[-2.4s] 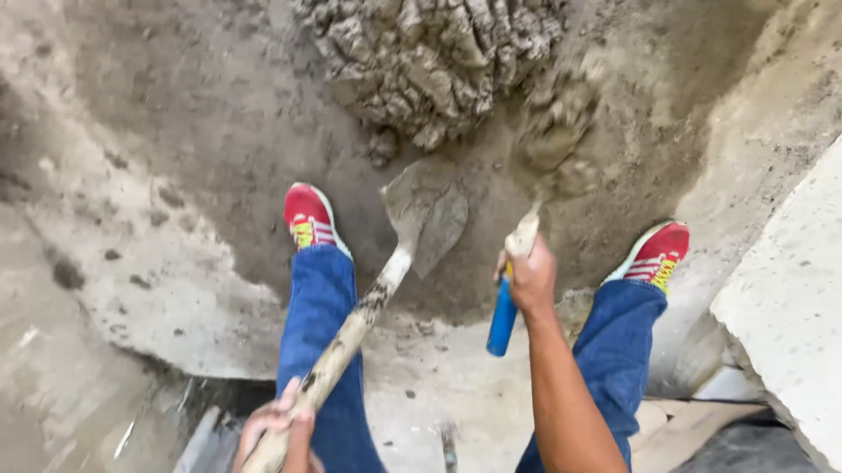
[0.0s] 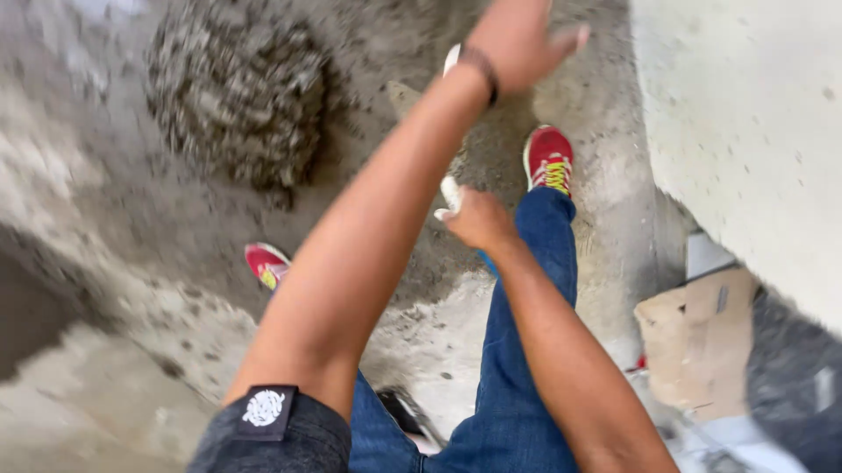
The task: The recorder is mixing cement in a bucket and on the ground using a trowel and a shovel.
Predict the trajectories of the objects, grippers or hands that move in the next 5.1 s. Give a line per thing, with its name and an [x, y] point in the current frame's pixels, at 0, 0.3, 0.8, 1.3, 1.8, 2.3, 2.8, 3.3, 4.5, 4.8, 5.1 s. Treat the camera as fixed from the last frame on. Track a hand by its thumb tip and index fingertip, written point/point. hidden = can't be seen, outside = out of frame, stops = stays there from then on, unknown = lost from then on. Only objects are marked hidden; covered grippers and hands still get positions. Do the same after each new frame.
blue-handled trowel: [450, 193] [429, 197] [364, 208] [272, 208] [269, 180] [236, 169] [284, 196] [293, 207] [300, 214] [307, 238] [306, 219]
right hand: [445, 213]/[461, 200] [436, 212]/[440, 191] [363, 213]/[369, 196] [272, 213]/[286, 216] [271, 182]/[279, 195] [293, 157]/[302, 150] outside outside outside [415, 11]/outside [296, 261]/[308, 246]

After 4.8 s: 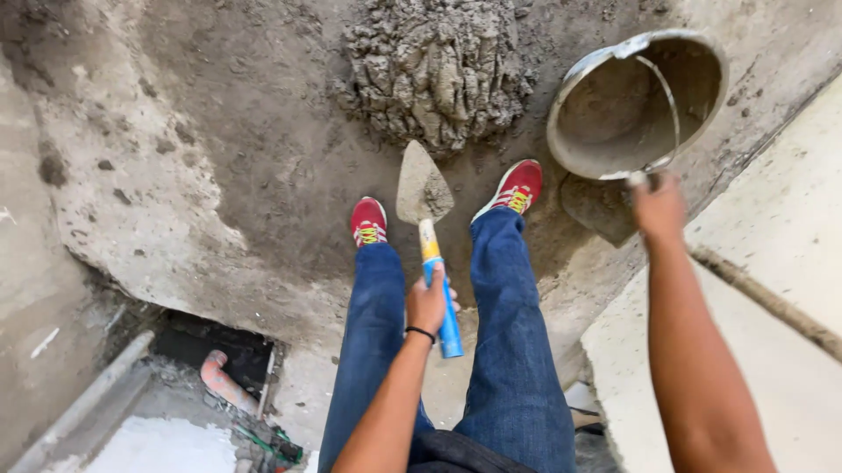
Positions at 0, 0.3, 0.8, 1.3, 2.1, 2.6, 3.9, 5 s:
blue-handled trowel: [428, 234] [446, 225] [462, 131] [440, 153] [456, 146] [436, 163] [598, 220] [537, 258]
left hand: [444, 267]/[448, 284] [425, 276]/[426, 301] [359, 298]/[367, 307] [337, 287]/[346, 293] [320, 296]/[330, 302] [323, 296]/[332, 300] [609, 216]/[616, 202] unknown
right hand: [627, 186]/[645, 176] [426, 254]/[431, 244] [445, 168]/[468, 155] [434, 187]/[451, 174] [446, 180]/[470, 164] [428, 192]/[449, 181] [634, 235]/[628, 241] [535, 289]/[542, 280]

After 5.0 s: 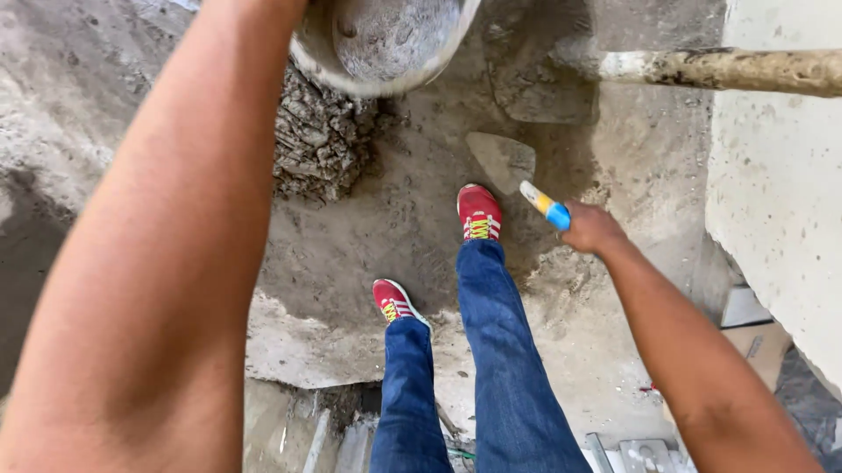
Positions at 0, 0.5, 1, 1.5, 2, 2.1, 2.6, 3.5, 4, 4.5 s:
blue-handled trowel: [534, 196] [525, 204] [525, 213] [495, 248] [418, 140] [412, 138] [357, 160] [364, 162] [428, 182] [416, 36]
right hand: [552, 232]/[562, 213] [528, 240]/[539, 223] [521, 223]/[523, 219] [491, 259]/[488, 257] [424, 141]/[423, 150] [401, 121]/[405, 129] [354, 187]/[369, 167] [354, 184]/[367, 164] [420, 205]/[428, 195] [421, 48]/[436, 43]

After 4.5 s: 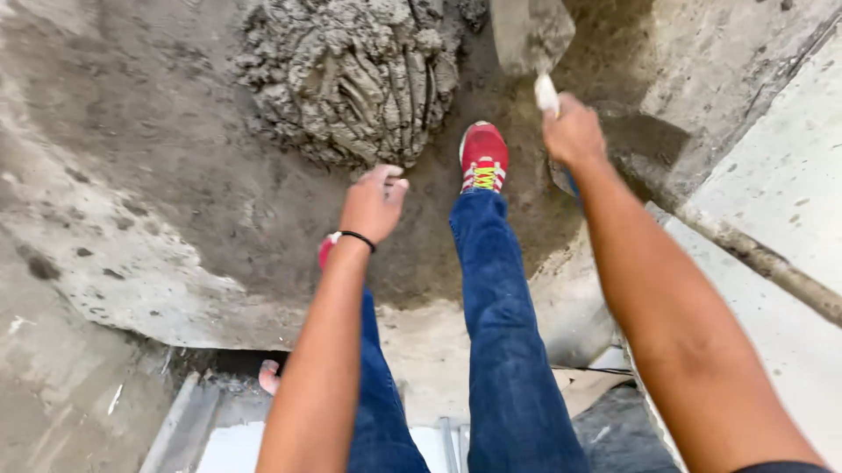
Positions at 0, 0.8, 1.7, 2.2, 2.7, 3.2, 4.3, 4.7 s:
blue-handled trowel: [546, 92] [504, 101] [413, 199] [399, 262] [408, 236] [421, 202] [385, 244] [291, 147]
left hand: [403, 184]/[398, 175] [468, 235]/[464, 229] [286, 269]/[290, 260] [316, 269]/[317, 258] [265, 298]/[267, 288] [299, 300]/[301, 289] [335, 290]/[333, 277] [301, 267]/[297, 252]
right hand: [549, 109]/[556, 107] [502, 120]/[514, 109] [395, 222]/[414, 206] [382, 269]/[392, 262] [388, 254]/[406, 240] [403, 222]/[426, 208] [386, 257]/[396, 245] [293, 152]/[305, 155]

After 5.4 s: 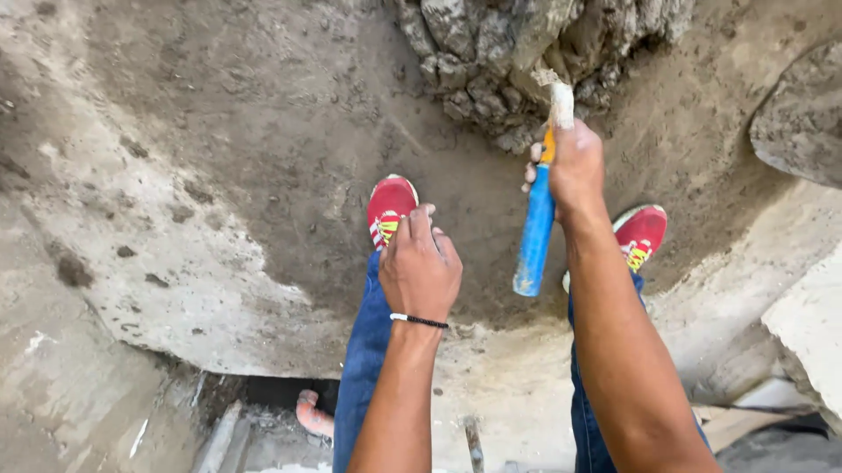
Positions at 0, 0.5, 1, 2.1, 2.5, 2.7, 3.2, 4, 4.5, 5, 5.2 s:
blue-handled trowel: [559, 116] [572, 121] [520, 126] [837, 288] outside outside [810, 360] outside outside outside outside
wooden-handled shovel: [803, 116] [803, 116] [803, 116] [803, 116] outside outside outside hidden hidden hidden outside
left hand: [435, 233]/[427, 209] [451, 238]/[445, 215] [453, 248]/[443, 223] outside outside outside unknown
right hand: [568, 113]/[547, 131] [566, 129]/[550, 149] [515, 131]/[508, 142] outside outside outside outside/[836, 396] outside outside outside outside

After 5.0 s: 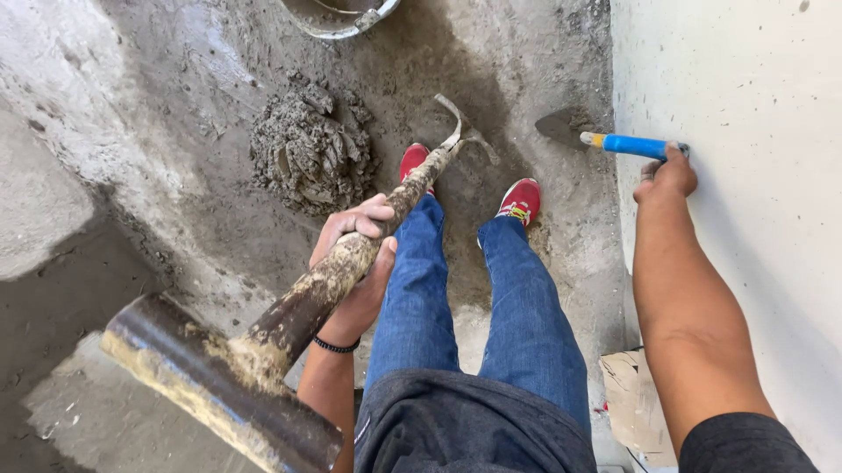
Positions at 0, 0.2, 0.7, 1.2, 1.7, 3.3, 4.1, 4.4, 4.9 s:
blue-handled trowel: [596, 139] [598, 139] [587, 150] [587, 150] [587, 150] [566, 203] [468, 170] [453, 177] [376, 159]
wooden-handled shovel: [366, 239] [369, 242] [470, 213] [610, 96] [698, 101] [631, 69] stops
left hand: [395, 237]/[375, 228] [396, 249]/[377, 239] [470, 242]/[464, 218] [483, 170]/[479, 135] [285, 324]/[285, 322] outside [430, 280]/[428, 271] [436, 272]/[439, 266] [435, 275]/[437, 267]
right hand: [671, 143]/[673, 145] [672, 143]/[676, 144] [563, 260]/[546, 223] [747, 113]/[826, 74] outside [602, 235]/[611, 204] [470, 187]/[475, 181] [464, 184]/[466, 186] [377, 155]/[381, 156]

